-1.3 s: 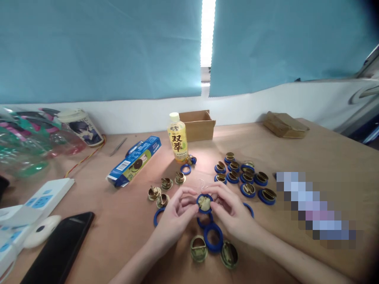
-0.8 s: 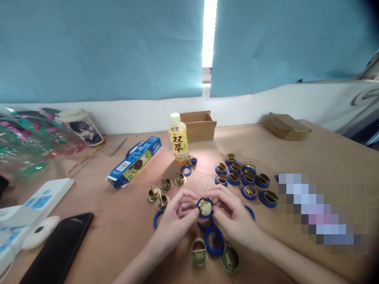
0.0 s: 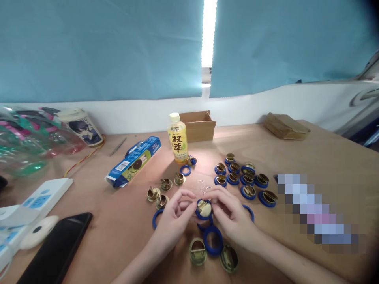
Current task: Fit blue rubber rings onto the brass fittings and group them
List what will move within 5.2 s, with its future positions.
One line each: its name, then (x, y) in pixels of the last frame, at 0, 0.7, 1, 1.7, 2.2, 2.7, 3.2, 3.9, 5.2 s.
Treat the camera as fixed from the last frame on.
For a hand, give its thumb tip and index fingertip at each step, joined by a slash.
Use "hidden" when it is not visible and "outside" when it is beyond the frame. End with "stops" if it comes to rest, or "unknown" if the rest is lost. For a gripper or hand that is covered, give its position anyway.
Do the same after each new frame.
brass fitting with blue rubber ring: (204, 209) (204, 212) (206, 211) (202, 213) (201, 214) (200, 215) stops
right hand: (214, 206)/(202, 203) (210, 204)/(207, 203) (210, 203)/(209, 201) (204, 204)/(204, 206) (205, 207)/(203, 207) (205, 211)/(201, 207) stops

